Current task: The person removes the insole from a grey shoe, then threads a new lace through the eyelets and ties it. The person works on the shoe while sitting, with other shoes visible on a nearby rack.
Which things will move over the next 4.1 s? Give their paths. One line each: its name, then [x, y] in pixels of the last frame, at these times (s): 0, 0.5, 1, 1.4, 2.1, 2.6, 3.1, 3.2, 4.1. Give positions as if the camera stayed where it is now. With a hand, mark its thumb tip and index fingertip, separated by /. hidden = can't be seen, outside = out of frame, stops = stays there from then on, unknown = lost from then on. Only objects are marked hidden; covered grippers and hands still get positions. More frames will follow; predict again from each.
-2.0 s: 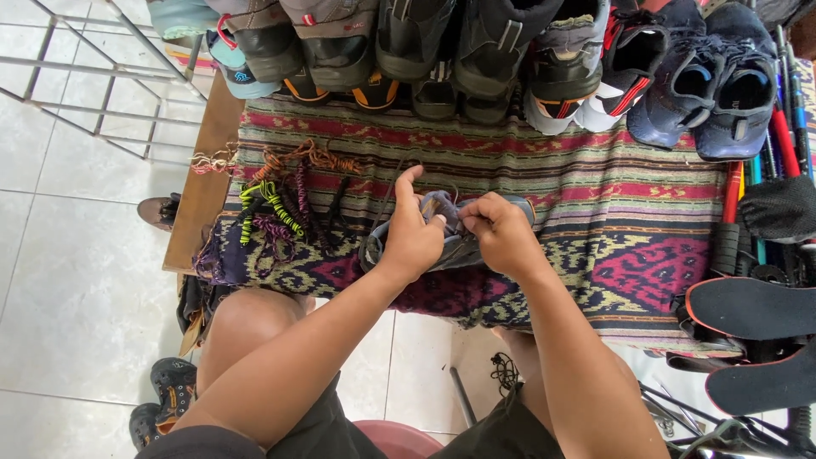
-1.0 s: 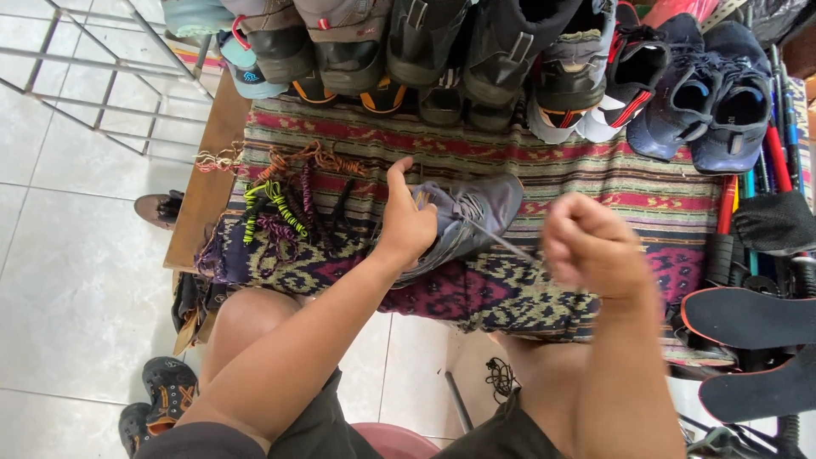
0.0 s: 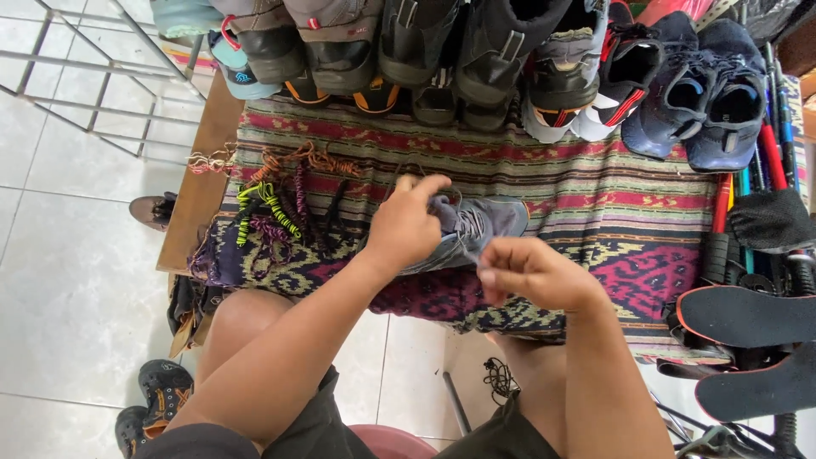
grey shoelace: [472, 229] [480, 210] [472, 219] [479, 223] [465, 218] [467, 216] [464, 222] [468, 216] [472, 220]
left hand: [420, 213]/[449, 182] [455, 197]/[444, 217] [419, 233]/[450, 223] [430, 222]/[420, 219] [442, 247]/[450, 233] [449, 233]/[451, 240] [443, 235]/[447, 245] [445, 230]/[444, 241] [451, 238]/[447, 250]
right hand: [484, 279]/[481, 284] [561, 232]/[551, 230] [699, 207]/[691, 204] [716, 194]/[669, 205] [468, 245]/[463, 246] [461, 243]/[463, 248] [460, 255]/[460, 234] [456, 266]/[454, 237] [461, 264]/[459, 247]

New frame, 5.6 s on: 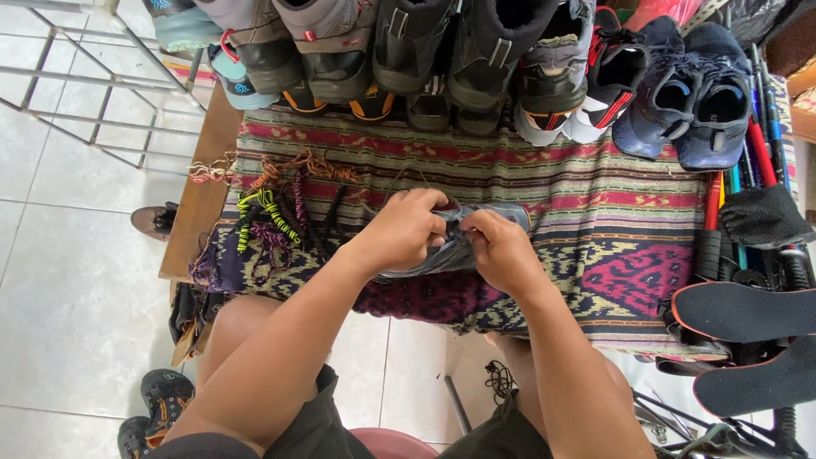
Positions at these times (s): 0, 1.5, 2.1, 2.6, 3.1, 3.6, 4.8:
grey shoe: [453, 238] [445, 240] [449, 242] [444, 238] [446, 224] stops
grey shoelace: [460, 223] [468, 230] [470, 232] [457, 226] [471, 206] [482, 218] [463, 212]
left hand: [443, 240]/[444, 239] [426, 206]/[429, 216] [421, 219]/[443, 209] [420, 213]/[436, 193] [414, 204]/[430, 190] [462, 203]/[433, 192] [448, 201]/[416, 189]
right hand: [473, 231]/[462, 228] [615, 175]/[625, 162] [535, 202]/[533, 197] [468, 223]/[462, 225] [546, 173]/[559, 163] [698, 175]/[685, 165] [467, 220]/[465, 219]

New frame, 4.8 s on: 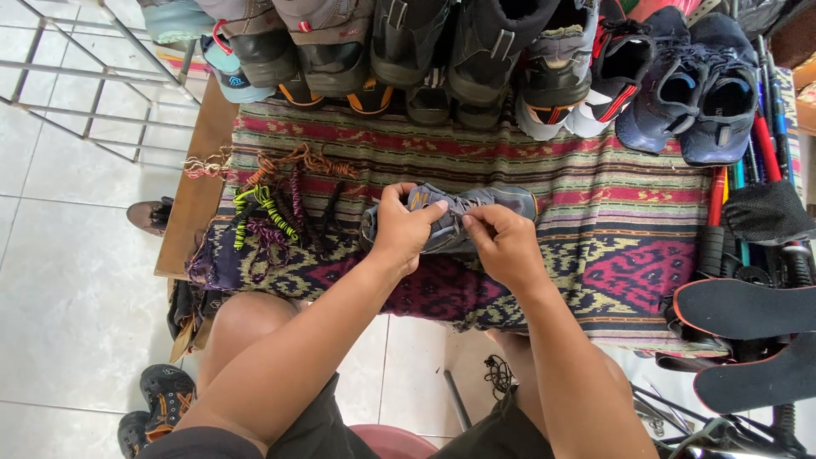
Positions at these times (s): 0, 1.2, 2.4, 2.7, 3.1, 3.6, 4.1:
left hand: [449, 198]/[417, 186] [447, 195]/[424, 186] [432, 217]/[468, 205] [441, 222]/[455, 210] [440, 224]/[459, 209] [437, 220]/[452, 201] [436, 229]/[455, 209]
right hand: [469, 217]/[466, 216] [464, 220]/[462, 227] [467, 234]/[464, 237] [457, 227]/[459, 229] [460, 230]/[460, 233] [461, 227]/[460, 226] [463, 222]/[466, 210]

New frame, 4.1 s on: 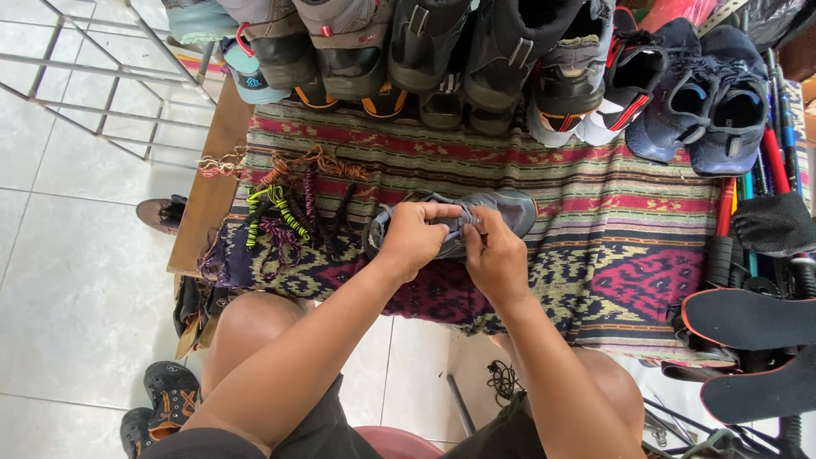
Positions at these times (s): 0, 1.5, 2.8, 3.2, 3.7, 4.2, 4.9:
grey shoe: [453, 224] [468, 243] [453, 249] [451, 249] [454, 244] [459, 235] [457, 242]
grey shoelace: [467, 214] [485, 236] hidden hidden [459, 206] [485, 210] [467, 218]
left hand: [443, 231]/[461, 212] [461, 215]/[450, 216] [429, 219]/[450, 222] [439, 217]/[451, 212] [444, 221]/[453, 211] [427, 220]/[441, 203] [458, 223]/[457, 221]
right hand: [470, 225]/[472, 213] [599, 186]/[612, 187] [478, 230]/[463, 226] [462, 233]/[454, 213] [465, 222]/[468, 226] [714, 213]/[716, 204] [479, 228]/[474, 225]

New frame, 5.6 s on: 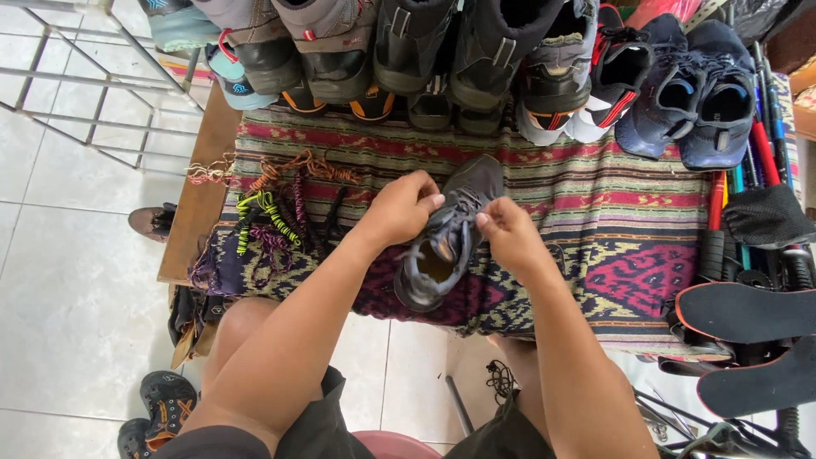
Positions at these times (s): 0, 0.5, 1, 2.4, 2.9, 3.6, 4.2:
left hand: [437, 196]/[437, 198] [448, 215]/[452, 218] [436, 195]/[442, 206] [428, 190]/[433, 201] [436, 222]/[433, 217] [424, 215]/[435, 201] [425, 214]/[438, 190]
right hand: [480, 218]/[479, 222] [474, 235]/[472, 209] [472, 229]/[476, 220] [511, 212]/[505, 210] [507, 230]/[504, 221] [502, 220]/[504, 187] [553, 182]/[559, 175]

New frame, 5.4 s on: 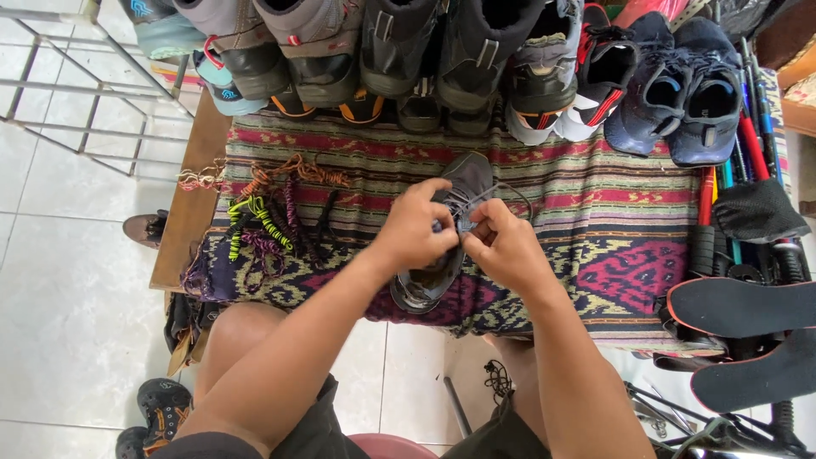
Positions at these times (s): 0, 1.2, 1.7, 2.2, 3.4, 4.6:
grey shoe: [446, 231] [447, 219] [434, 201] [455, 264] [453, 262] [456, 241]
grey shoelace: [469, 204] [458, 203] [469, 195] [475, 267] [443, 249] [480, 227]
left hand: [453, 236]/[447, 239] [448, 230]/[436, 226] [424, 217]/[424, 215] [442, 250]/[441, 247] [436, 240]/[436, 237] [434, 230]/[444, 194]
right hand: [467, 239]/[475, 223] [519, 242]/[514, 249] [639, 210]/[648, 225] [472, 235]/[463, 230] [453, 245]/[451, 248] [666, 189]/[672, 195]

